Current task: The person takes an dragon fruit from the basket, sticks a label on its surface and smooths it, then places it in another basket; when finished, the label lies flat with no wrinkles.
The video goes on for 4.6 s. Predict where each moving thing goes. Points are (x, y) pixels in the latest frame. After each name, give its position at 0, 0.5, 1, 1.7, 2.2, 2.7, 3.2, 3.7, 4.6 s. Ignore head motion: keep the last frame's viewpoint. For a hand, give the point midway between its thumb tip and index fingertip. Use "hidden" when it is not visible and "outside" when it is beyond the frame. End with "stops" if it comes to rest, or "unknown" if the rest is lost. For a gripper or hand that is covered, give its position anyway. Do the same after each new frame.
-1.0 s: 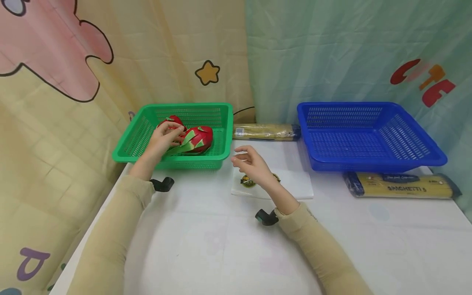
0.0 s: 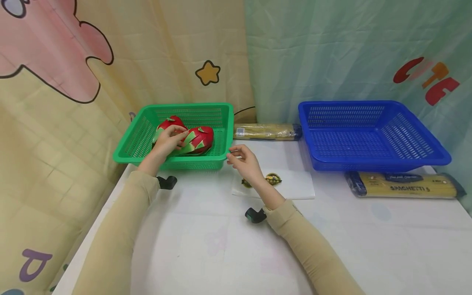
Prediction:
red dragon fruit: (198, 140) (198, 140) (198, 139) (198, 127) (226, 133) (266, 184) (273, 207) (274, 209) (274, 216)
left hand: (184, 131) (187, 136) (188, 136) (185, 121) (204, 128) (244, 177) (253, 204) (261, 208) (263, 211)
right hand: (226, 152) (226, 152) (226, 153) (232, 152) (261, 149) (279, 179) (283, 205) (284, 209) (287, 216)

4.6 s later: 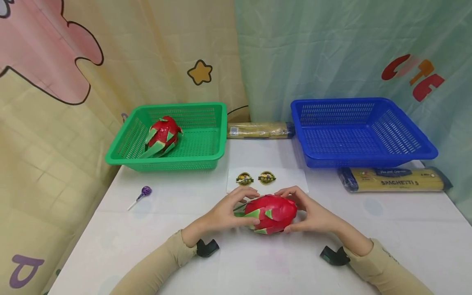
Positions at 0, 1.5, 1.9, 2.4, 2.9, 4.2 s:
left hand: (258, 210) (254, 207) (236, 185) (230, 185) (233, 189) (234, 188)
right hand: (282, 213) (281, 205) (287, 183) (279, 177) (277, 180) (277, 174)

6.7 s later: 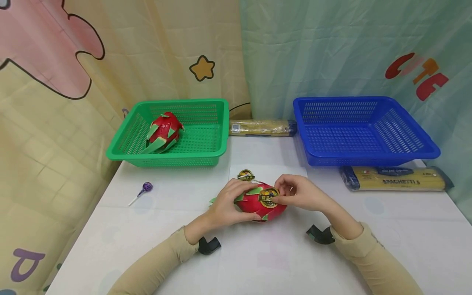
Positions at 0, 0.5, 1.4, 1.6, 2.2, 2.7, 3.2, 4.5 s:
round gold and black label: (269, 197) (270, 199) (269, 208) stops
right hand: (273, 198) (264, 194) (263, 202) (262, 204) (263, 196) (262, 195) (262, 193) (266, 208)

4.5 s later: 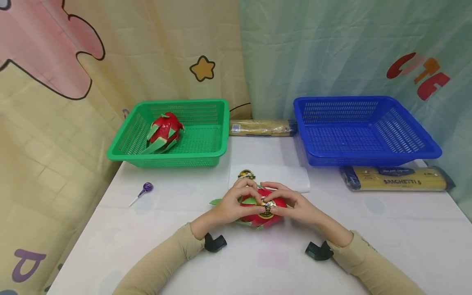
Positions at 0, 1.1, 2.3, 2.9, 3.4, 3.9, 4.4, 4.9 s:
red dragon fruit: (261, 208) (261, 208) (262, 208) (260, 206) (260, 206) (262, 207) (271, 206) (333, 163)
round gold and black label: (267, 209) (267, 208) (266, 208) (265, 203) (264, 205) (266, 205) (280, 203) (356, 161)
left hand: (261, 209) (257, 207) (258, 208) (257, 203) (256, 201) (258, 202) (262, 196) (268, 156)
right hand: (266, 208) (266, 205) (268, 202) (263, 203) (267, 204) (263, 206) (278, 205) (352, 159)

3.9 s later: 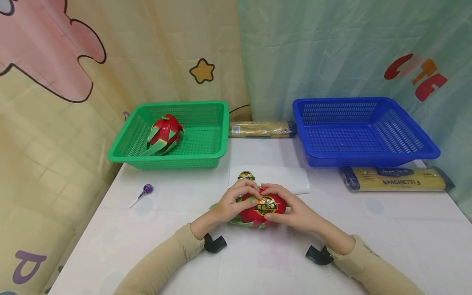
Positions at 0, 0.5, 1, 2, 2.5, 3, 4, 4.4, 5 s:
red dragon fruit: (261, 207) (270, 207) (332, 163) (340, 137) (338, 141) stops
round gold and black label: (265, 206) (279, 204) (354, 161) (346, 131) (344, 139) (342, 146) stops
left hand: (257, 203) (262, 197) (268, 157) (311, 153) (307, 154) (260, 134) (155, 92) (154, 103) (160, 112)
right hand: (262, 207) (278, 205) (350, 160) (347, 128) (342, 136) (294, 131) (223, 150) stops

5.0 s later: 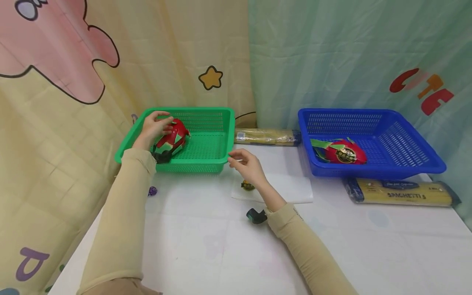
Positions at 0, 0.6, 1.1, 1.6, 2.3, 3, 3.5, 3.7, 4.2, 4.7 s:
red dragon fruit: (172, 136) (172, 136) (173, 135) (175, 136) (174, 118) (210, 114) (261, 179) (264, 196) (256, 208) (253, 218)
left hand: (168, 115) (168, 118) (170, 120) (170, 120) (161, 105) (190, 96) (251, 172) (258, 188) (254, 207) (254, 219)
right hand: (227, 156) (227, 156) (227, 156) (226, 156) (227, 156) (242, 140) (262, 172) (269, 188) (265, 202) (261, 212)

